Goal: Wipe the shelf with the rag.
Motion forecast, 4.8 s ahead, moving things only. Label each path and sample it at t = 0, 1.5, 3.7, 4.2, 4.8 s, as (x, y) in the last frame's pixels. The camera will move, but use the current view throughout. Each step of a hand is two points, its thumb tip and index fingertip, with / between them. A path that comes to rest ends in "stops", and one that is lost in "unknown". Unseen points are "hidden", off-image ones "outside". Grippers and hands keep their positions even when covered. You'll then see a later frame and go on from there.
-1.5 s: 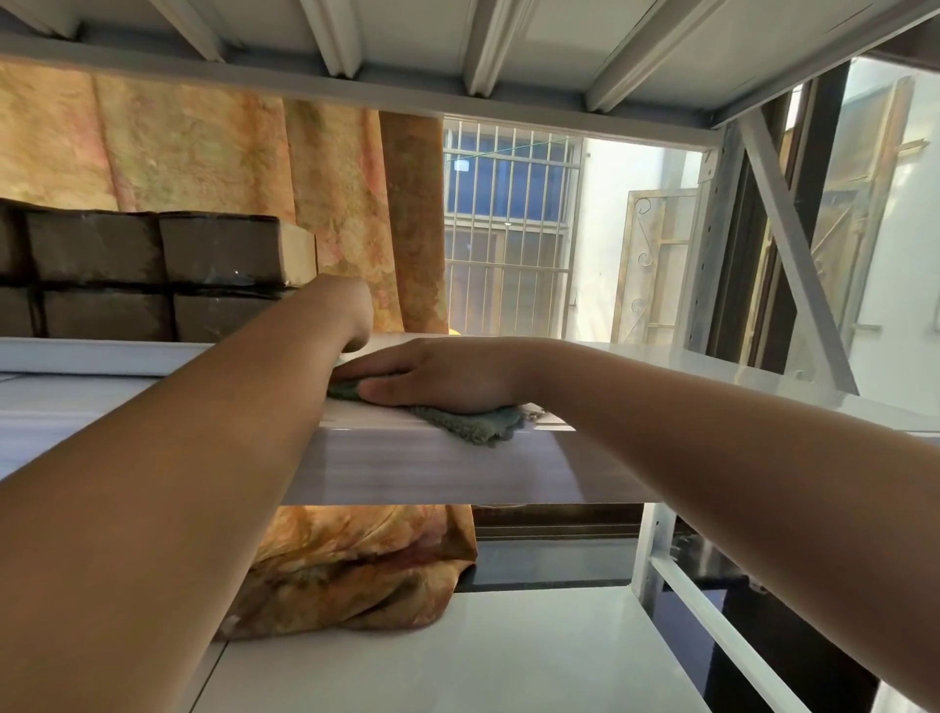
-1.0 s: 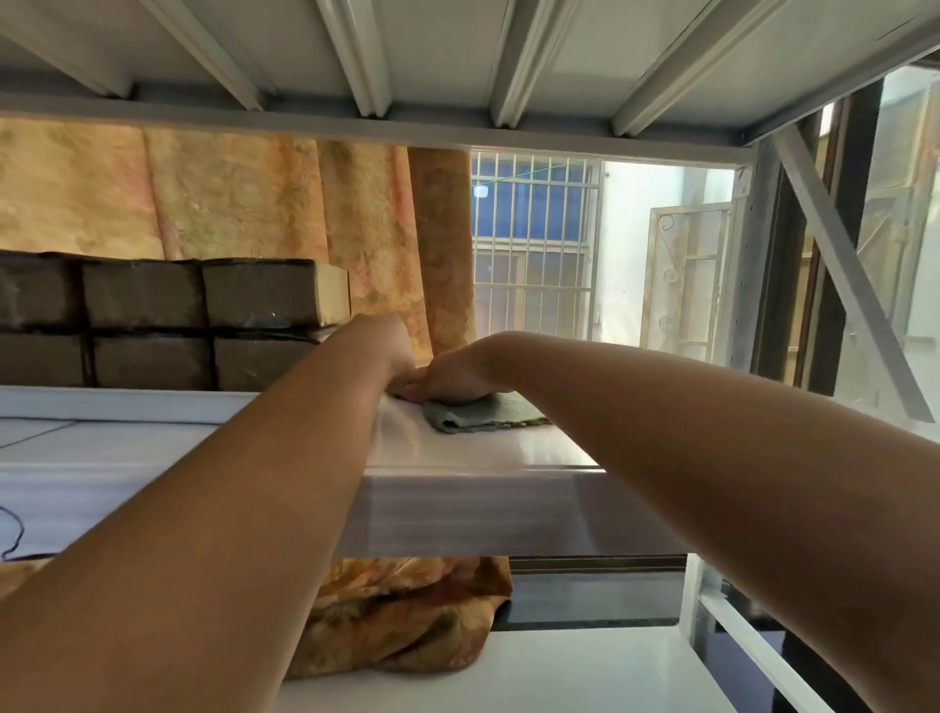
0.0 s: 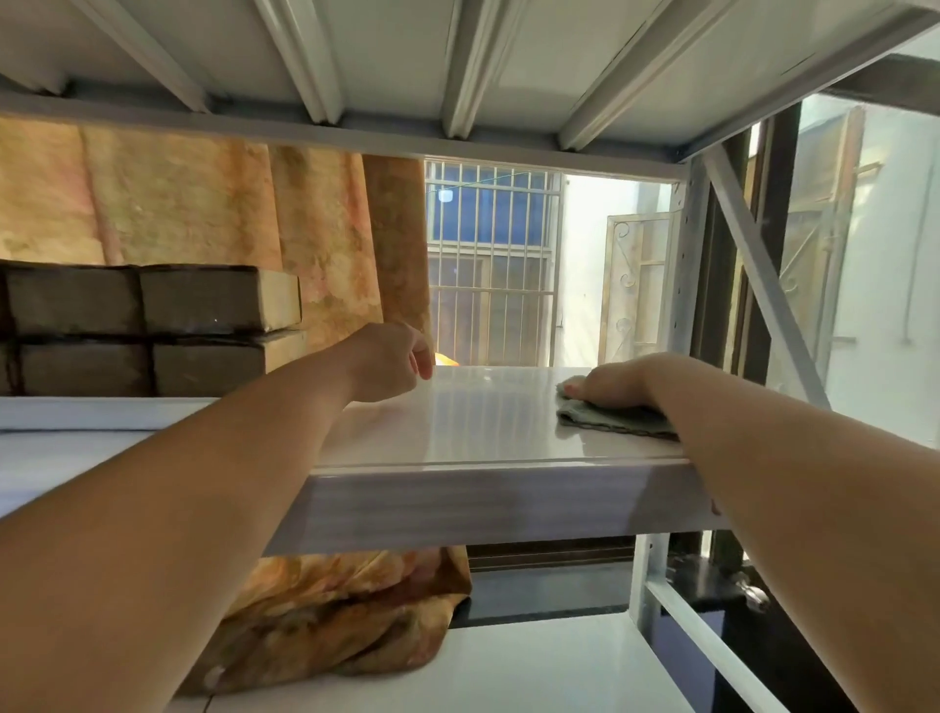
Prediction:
green rag: (614, 418) (591, 466) hidden hidden (448, 410)
left hand: (402, 367)/(432, 375) (439, 351)/(456, 349) unknown
right hand: (568, 383)/(588, 389) (494, 422)/(467, 407) unknown

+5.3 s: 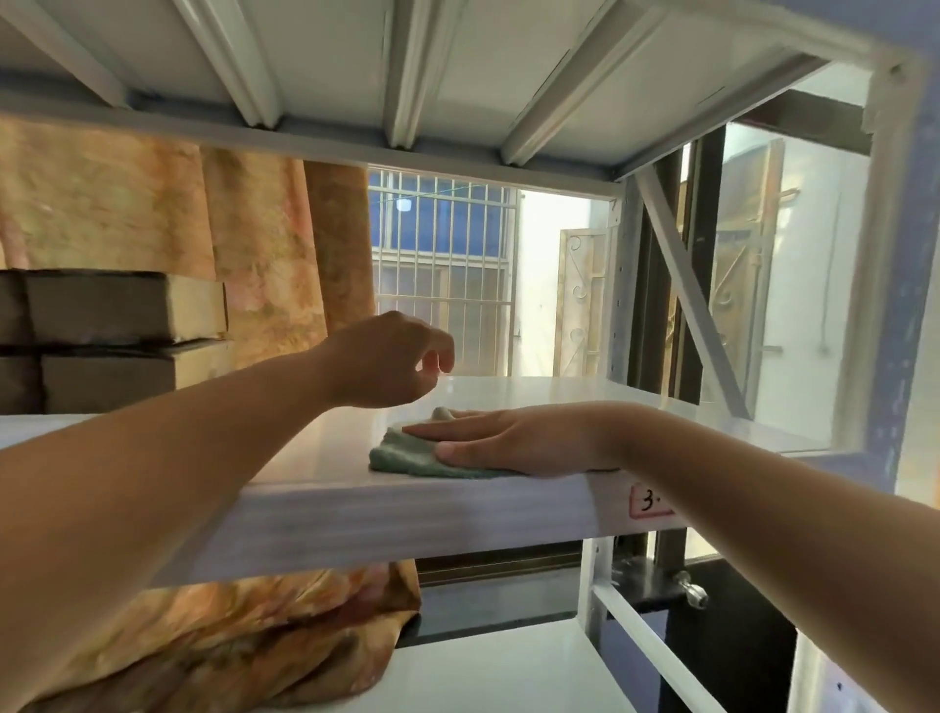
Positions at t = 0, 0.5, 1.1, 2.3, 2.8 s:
green rag: (426, 459) (478, 441) (457, 419) hidden (375, 455)
left hand: (438, 360)/(452, 360) (481, 373)/(481, 382) (452, 352)/(453, 364) (426, 351)/(432, 364) (462, 369)/(468, 376)
right hand: (430, 445)/(399, 427) (486, 428)/(463, 414) (458, 404)/(450, 399) unknown

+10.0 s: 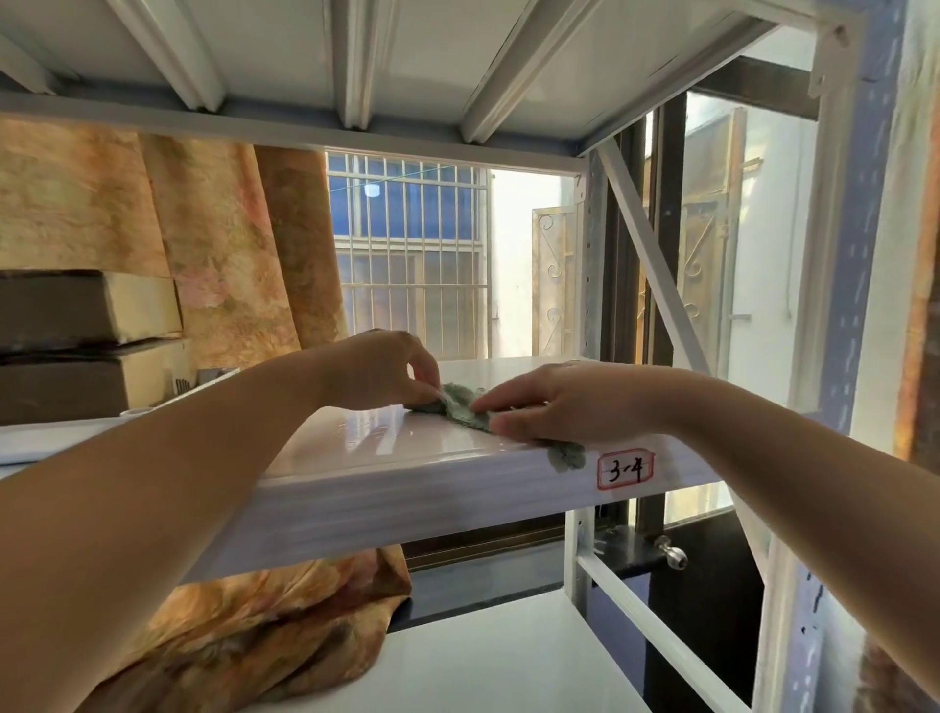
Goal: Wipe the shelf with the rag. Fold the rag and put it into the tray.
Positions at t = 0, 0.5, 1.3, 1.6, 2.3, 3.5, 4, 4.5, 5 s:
green rag: (477, 416) (302, 413) (457, 401) (561, 384) (369, 430) (482, 415) (447, 384) (416, 353) (377, 350)
left hand: (441, 392)/(440, 399) (372, 351)/(376, 365) (358, 359)/(361, 369) (358, 363)/(362, 371) (360, 358)/(372, 364) (357, 352)/(369, 359) (411, 390)/(406, 352) (362, 301)/(363, 303) (276, 302)/(271, 304)
right hand: (482, 421)/(461, 405) (307, 425)/(301, 414) (457, 396)/(454, 383) (564, 382)/(583, 401) (375, 420)/(354, 406) (439, 401)/(433, 409) (412, 345)/(405, 340) (375, 254)/(365, 309) (418, 332)/(421, 348)

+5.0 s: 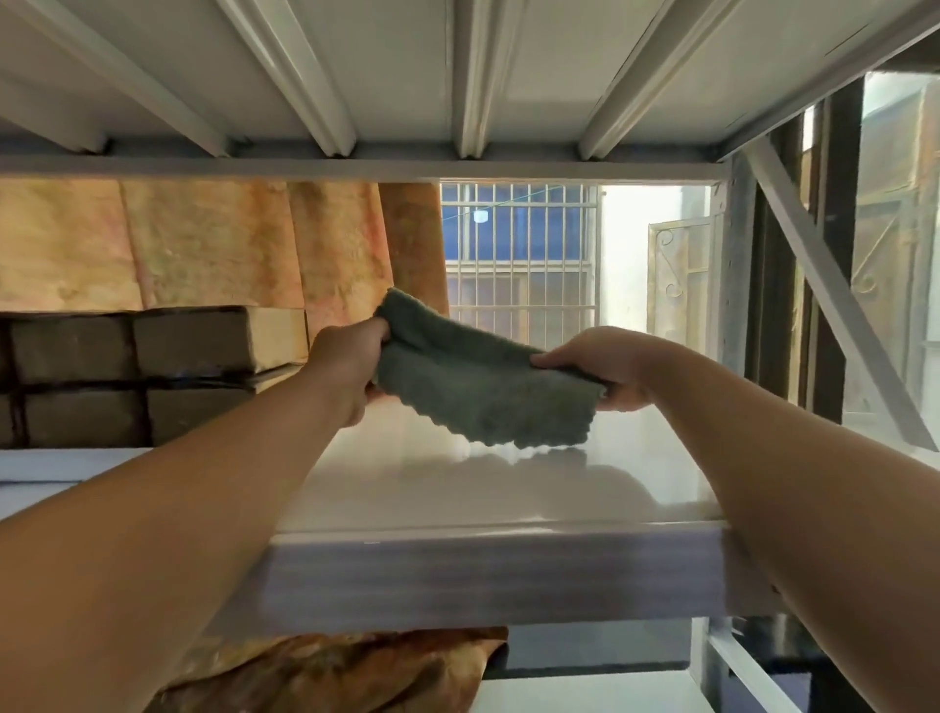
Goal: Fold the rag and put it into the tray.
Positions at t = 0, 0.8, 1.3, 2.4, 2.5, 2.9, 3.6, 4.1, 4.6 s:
green rag: (485, 382) (492, 380) (492, 383) (510, 378) (509, 381) (517, 369) (463, 361) (450, 350) (478, 354)
left hand: (389, 332)/(385, 334) (467, 363)/(493, 312) (492, 349)/(508, 297) (468, 343)/(475, 336) (471, 344)/(467, 335) (499, 364)/(507, 364) (440, 339)/(454, 330) (434, 325)/(464, 324) (448, 335)/(477, 313)
right hand: (529, 365)/(531, 382) (510, 340)/(509, 316) (516, 324)/(515, 322) (504, 311)/(514, 308) (509, 310)/(509, 315) (508, 284)/(508, 284) (504, 348)/(474, 327) (465, 364)/(459, 368) (471, 375)/(492, 334)

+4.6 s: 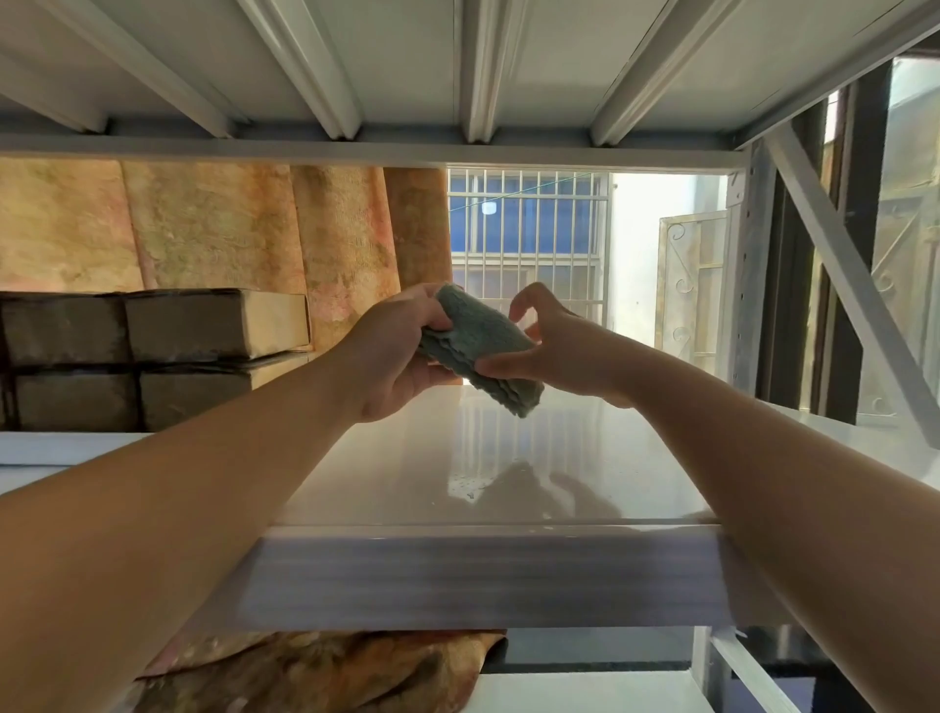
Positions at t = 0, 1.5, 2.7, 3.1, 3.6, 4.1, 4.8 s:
green rag: (482, 344) (486, 307) outside (21, 434) (335, 428) (453, 422) (470, 428)
white tray of cardboard boxes: (66, 447) (66, 447) (66, 447) outside (291, 445) (384, 435) (386, 435)
left hand: (451, 324)/(481, 302) (424, 314)/(453, 298) (117, 401)/(128, 410) (152, 442)/(176, 400) (367, 420)/(388, 399) (434, 411)/(453, 394) (410, 416)/(438, 406)
right hand: (474, 365)/(496, 324) (529, 303)/(516, 298) (163, 423)/(179, 424) (221, 447)/(227, 409) (453, 437)/(435, 408) (544, 426)/(512, 417) (528, 430)/(512, 422)

